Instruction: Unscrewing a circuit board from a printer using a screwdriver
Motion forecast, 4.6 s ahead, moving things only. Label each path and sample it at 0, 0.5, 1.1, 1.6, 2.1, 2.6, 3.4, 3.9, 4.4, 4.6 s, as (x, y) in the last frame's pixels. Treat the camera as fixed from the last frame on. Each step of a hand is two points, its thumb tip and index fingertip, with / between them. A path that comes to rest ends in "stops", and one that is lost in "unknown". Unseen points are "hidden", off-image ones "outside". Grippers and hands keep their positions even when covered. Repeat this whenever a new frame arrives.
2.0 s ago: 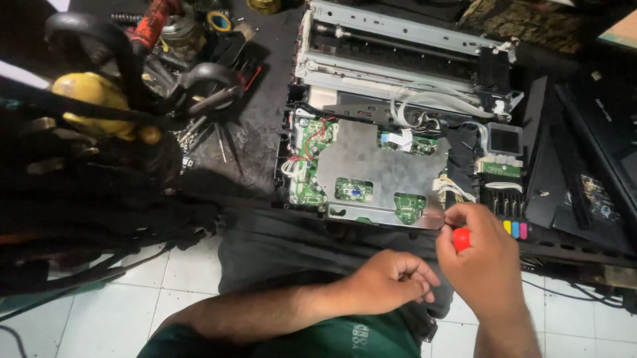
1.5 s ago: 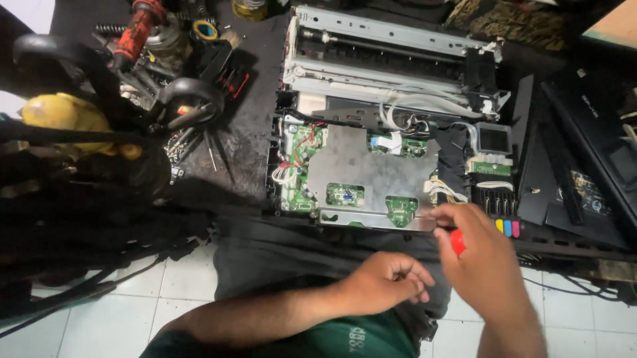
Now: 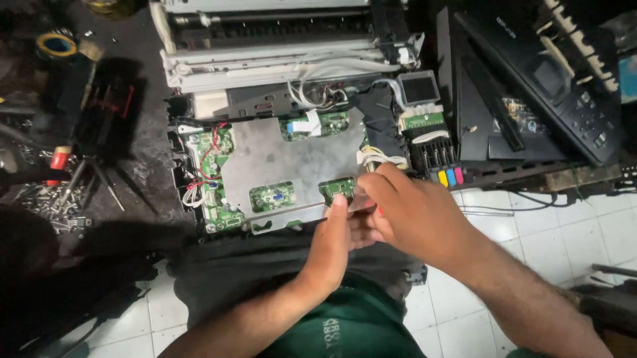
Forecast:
red-handled screwdriver: (380, 212) (462, 238) (400, 219) (405, 197) (391, 186) (390, 202) (401, 202) (398, 200) (391, 198) (393, 190)
left hand: (335, 194)/(376, 202) (344, 195)/(378, 212) (341, 192)/(380, 214) (338, 194)/(387, 213) (348, 192)/(390, 211) (347, 194)/(382, 198) (347, 192)/(388, 213) (348, 195)/(389, 203) (348, 196)/(386, 207) (348, 194)/(391, 216)
right hand: (382, 206)/(368, 189) (386, 201)/(369, 186) (380, 201)/(365, 178) (382, 204)/(367, 185) (395, 190)/(369, 183) (392, 203)/(377, 187) (383, 197)/(366, 179) (384, 202)/(375, 183) (392, 202)/(381, 184) (390, 193)/(378, 181)

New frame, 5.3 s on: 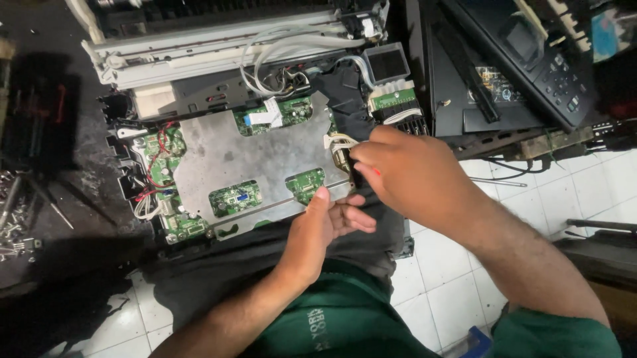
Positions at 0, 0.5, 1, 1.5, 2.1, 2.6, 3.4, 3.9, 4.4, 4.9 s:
red-handled screwdriver: (377, 172) (377, 94) (467, 19) outside outside outside outside outside outside outside
left hand: (320, 190)/(367, 222) (350, 220)/(375, 228) (347, 172)/(361, 147) (407, 78)/(395, 84) (370, 69)/(347, 88) (367, 82)/(359, 85) (373, 63)/(365, 62) (372, 72)/(377, 60) (364, 80)/(371, 64) (338, 120)/(330, 99)
right hand: (365, 165)/(376, 173) (358, 102)/(358, 109) (398, 44)/(395, 21) unknown

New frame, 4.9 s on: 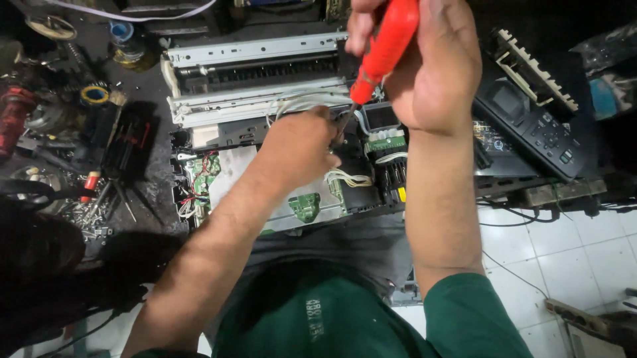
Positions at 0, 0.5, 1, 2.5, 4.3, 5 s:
red-handled screwdriver: (367, 80) (366, 93) (414, 112) (414, 101) hidden hidden
left hand: (336, 160)/(332, 143) (318, 159)/(327, 154) (326, 158)/(330, 148) (335, 168)/(333, 149) (327, 169)/(323, 128) (312, 162)/(320, 110)
right hand: (431, 0)/(371, 11) (429, 34)/(359, 21) (509, 62)/(464, 48) (476, 64)/(422, 54) unknown

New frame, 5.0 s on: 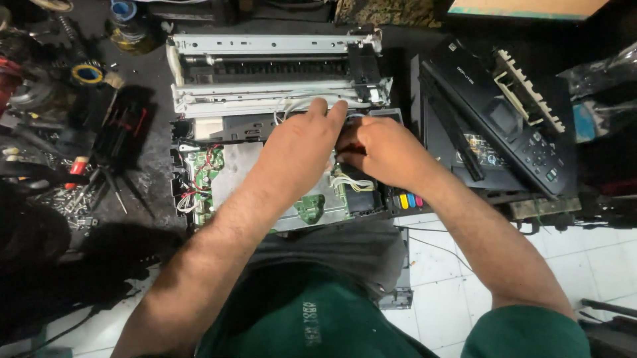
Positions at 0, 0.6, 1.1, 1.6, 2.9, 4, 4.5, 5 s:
red-handled screwdriver: hidden (354, 151) hidden hidden (357, 154) (496, 138) (426, 125) (405, 130)
left hand: (320, 164)/(334, 113) (321, 157)/(323, 139) (325, 163)/(326, 137) (325, 166)/(327, 137) (325, 166)/(326, 137) (315, 149)/(340, 146) (340, 176)/(340, 156) (338, 180)/(339, 155)
right hand: (331, 157)/(350, 158) (333, 158)/(339, 155) (339, 158)/(343, 155) (339, 156)/(340, 155) (339, 159)/(337, 155) (533, 96)/(521, 84) (535, 76)/(518, 69) (495, 98)/(483, 86)

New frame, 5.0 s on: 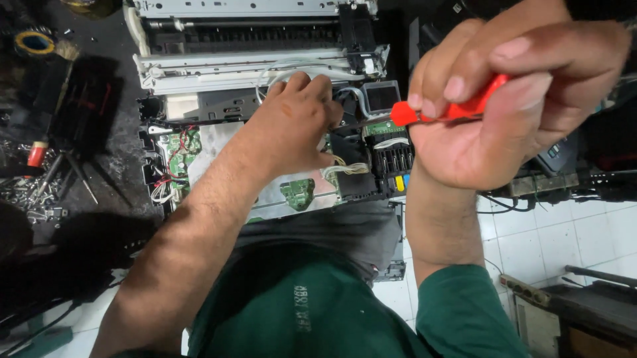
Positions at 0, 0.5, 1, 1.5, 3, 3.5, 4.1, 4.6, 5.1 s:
red-handled screwdriver: (408, 113) (408, 112) (401, 112) (398, 114) (411, 123) (394, 88) (427, 83) (537, 178) (568, 195)
left hand: (329, 161)/(330, 134) (330, 162)/(333, 133) (327, 160)/(329, 135) (328, 161)/(328, 136) (329, 162)/(324, 142) (330, 159)/(328, 131) (336, 157)/(334, 122) (333, 149)/(335, 128) (338, 144)/(345, 120)
right hand: (533, 72)/(513, 54) (539, 57)/(508, 43) (536, 60)/(498, 59) (526, 59)/(467, 79) (460, 98)/(489, 57) (538, 33)/(407, 40) (570, 21)/(469, 45) outside/(596, 205) outside

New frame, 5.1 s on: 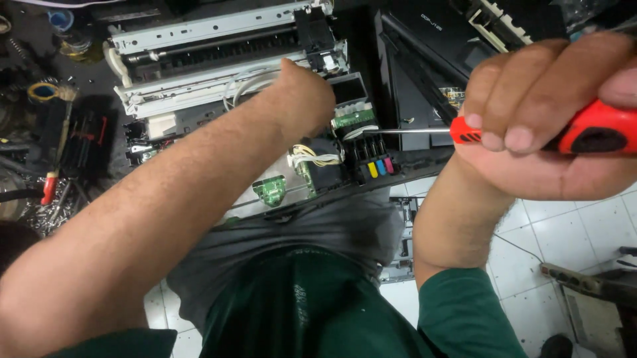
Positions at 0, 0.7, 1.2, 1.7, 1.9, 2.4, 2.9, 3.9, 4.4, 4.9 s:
red-handled screwdriver: (470, 131) (446, 115) (368, 90) (328, 80) (321, 85) (305, 73) (305, 80) (401, 76) (259, 133) (352, 154)
left hand: (309, 135)/(316, 112) (292, 133)/(294, 129) (281, 121)/(296, 121) (284, 124)/(297, 128) (285, 124)/(292, 129) (288, 121)/(290, 120) (288, 121)/(288, 130) (296, 111)/(302, 119) (136, 186)/(156, 154) (185, 241)/(89, 221)
right hand: (611, 104)/(587, 106) (595, 70)/(538, 83) (529, 41)/(425, 19) (446, 11)/(359, 12) (436, 15)/(346, 15) (389, 2)/(320, 24) (383, 1)/(312, 11) (590, 25)/(490, 1) (376, 119)/(345, 59) (409, 141)/(420, 154)

